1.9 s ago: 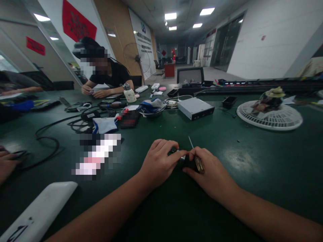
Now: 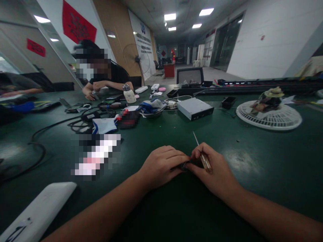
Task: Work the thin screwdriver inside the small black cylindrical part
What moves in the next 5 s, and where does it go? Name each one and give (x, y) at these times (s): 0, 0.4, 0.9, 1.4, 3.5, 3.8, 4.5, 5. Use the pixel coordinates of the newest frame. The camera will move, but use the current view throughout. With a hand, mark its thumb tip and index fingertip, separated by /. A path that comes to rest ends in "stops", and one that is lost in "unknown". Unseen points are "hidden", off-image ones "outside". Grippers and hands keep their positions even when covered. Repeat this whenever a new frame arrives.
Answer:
small black cylindrical part: (182, 165) (172, 155) (172, 158) (173, 161) (171, 157) (170, 156) (171, 160) (171, 160)
thin screwdriver with amber handle: (201, 152) (203, 157) (201, 171) (203, 171) hidden hidden (202, 169) (202, 169)
left hand: (185, 168)/(190, 161) (172, 157)/(174, 152) (172, 157)/(172, 155) (172, 159)/(173, 158) (172, 157)/(171, 154) (173, 154)/(169, 153) (181, 159)/(172, 161) (179, 158)/(171, 161)
right hand: (188, 164)/(196, 160) (203, 155)/(189, 159) (197, 164)/(190, 178) (199, 162)/(194, 179) unknown

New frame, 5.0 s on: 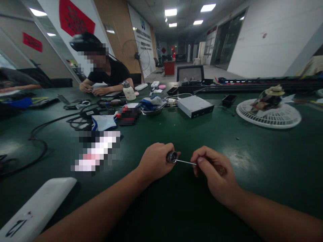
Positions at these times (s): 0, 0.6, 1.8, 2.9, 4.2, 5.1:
thin screwdriver with amber handle: (201, 165) (203, 163) (201, 166) (201, 170) (200, 166) (207, 160)
right hand: (196, 157)/(192, 164) (198, 156)/(193, 162) (197, 159)/(192, 165) (194, 163)/(190, 169) (195, 161)/(191, 168) (206, 154)/(199, 162)

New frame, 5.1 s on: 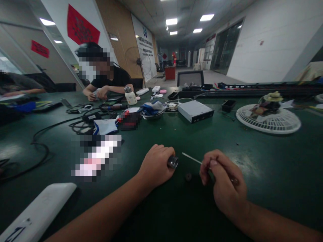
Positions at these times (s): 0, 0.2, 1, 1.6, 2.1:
small black cylindrical part: (172, 162) (171, 158) (176, 170) (174, 165) (169, 161)
thin screwdriver with amber handle: (208, 166) (196, 162) (200, 158) (200, 152) (194, 170)
small round metal insert: (188, 177) (188, 177) (182, 170) hidden hidden
left hand: (175, 161)/(173, 161) (174, 159)/(171, 157) (185, 177)/(180, 170) (181, 169)/(178, 166) (178, 161)/(173, 160)
right hand: (206, 161)/(199, 168) (189, 167)/(187, 174) (187, 171)/(195, 170) (192, 157)/(188, 156) (193, 163)/(182, 175)

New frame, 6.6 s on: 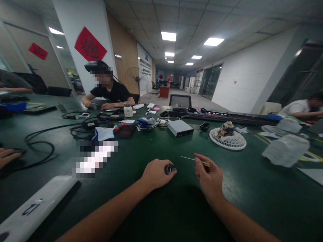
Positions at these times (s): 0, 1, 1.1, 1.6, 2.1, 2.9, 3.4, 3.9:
small black cylindrical part: (168, 169) (162, 170) (164, 167) (172, 177) (170, 178) (153, 172) (156, 170) (157, 174)
thin screwdriver with amber handle: (196, 161) (191, 162) (190, 164) (192, 163) (188, 165) (187, 172) (180, 169) (178, 175)
left hand: (176, 172)/(173, 167) (168, 176)/(168, 169) (164, 174)/(167, 166) (173, 185)/(176, 176) (170, 181)/(172, 175) (153, 173)/(154, 168) (160, 175)/(159, 169) (160, 178)/(161, 170)
right hand: (196, 159)/(194, 156) (179, 176)/(186, 177) (178, 180)/(185, 179) (180, 177)/(184, 174) (182, 172)/(179, 170) (187, 159)/(187, 173) (176, 170)/(176, 171) (173, 176)/(173, 178)

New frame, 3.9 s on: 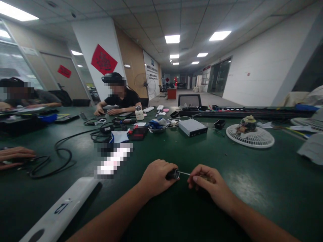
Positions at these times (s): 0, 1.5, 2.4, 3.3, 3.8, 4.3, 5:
small black cylindrical part: (173, 174) (174, 176) (174, 173) (173, 171) (178, 181) (179, 180) (180, 182)
thin screwdriver with amber handle: (196, 176) (197, 177) (196, 180) (198, 170) (196, 170) (199, 170) (196, 169)
left hand: (176, 179)/(177, 171) (176, 179)/(178, 172) (172, 174)/(178, 167) (177, 176)/(175, 169) (183, 189)/(185, 180) (185, 189)/(186, 179) (186, 191)/(187, 180)
right hand: (191, 177)/(191, 179) (193, 177)/(192, 179) (191, 180)/(189, 182) (193, 181)/(193, 179) (188, 184)/(194, 182) (189, 181)/(196, 180) (189, 181)/(191, 177)

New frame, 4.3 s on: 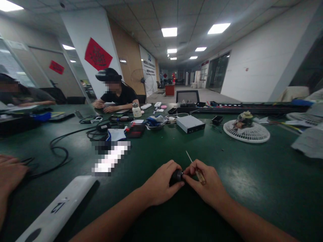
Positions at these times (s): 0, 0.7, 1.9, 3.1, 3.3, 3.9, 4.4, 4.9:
small black cylindrical part: (177, 176) (178, 178) (171, 172) (171, 174) (171, 173) (172, 174) (169, 171) (173, 172)
thin screwdriver with amber handle: (195, 167) (193, 166) (194, 176) (193, 177) (196, 177) (192, 183) (199, 165) (195, 164)
left hand: (182, 185)/(183, 176) (183, 187)/(184, 177) (176, 176)/(176, 173) (174, 178)/(175, 174) (175, 176)/(175, 174) (174, 176)/(175, 174) (174, 173)/(172, 171) (171, 179)/(176, 170)
right hand: (186, 177)/(192, 176) (186, 177)/(188, 173) (189, 171)/(186, 179) (189, 170)/(187, 180) (193, 169)/(190, 178) (186, 177)/(184, 185) (192, 165)/(188, 165) (187, 176)/(187, 173)

